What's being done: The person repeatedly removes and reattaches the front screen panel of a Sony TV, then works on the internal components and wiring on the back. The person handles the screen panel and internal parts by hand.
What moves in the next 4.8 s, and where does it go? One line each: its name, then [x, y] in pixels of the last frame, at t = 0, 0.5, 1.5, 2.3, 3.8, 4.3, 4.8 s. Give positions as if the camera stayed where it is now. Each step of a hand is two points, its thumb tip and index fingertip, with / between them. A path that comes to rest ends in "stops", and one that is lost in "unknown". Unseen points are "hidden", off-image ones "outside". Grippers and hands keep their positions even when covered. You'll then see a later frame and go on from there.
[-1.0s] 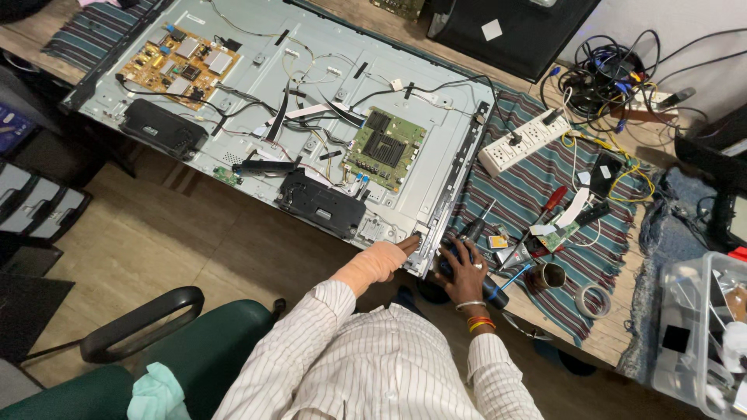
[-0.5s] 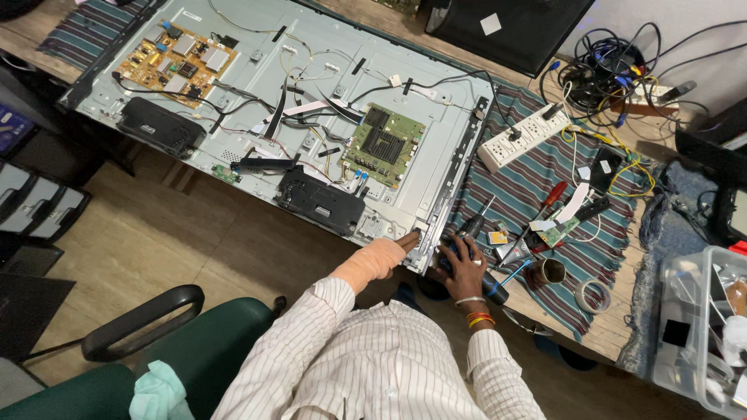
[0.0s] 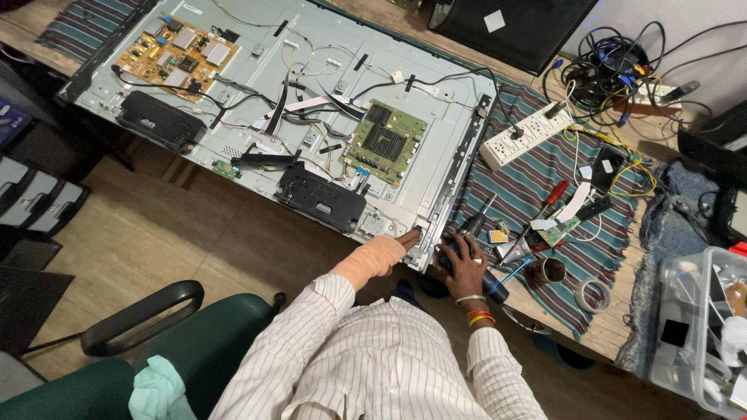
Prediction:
right hand: [438, 268]/[437, 242] [437, 268]/[437, 242] [431, 272]/[437, 241] [426, 273]/[431, 240] [425, 278]/[435, 240] [429, 267]/[439, 241] [428, 270]/[438, 239]

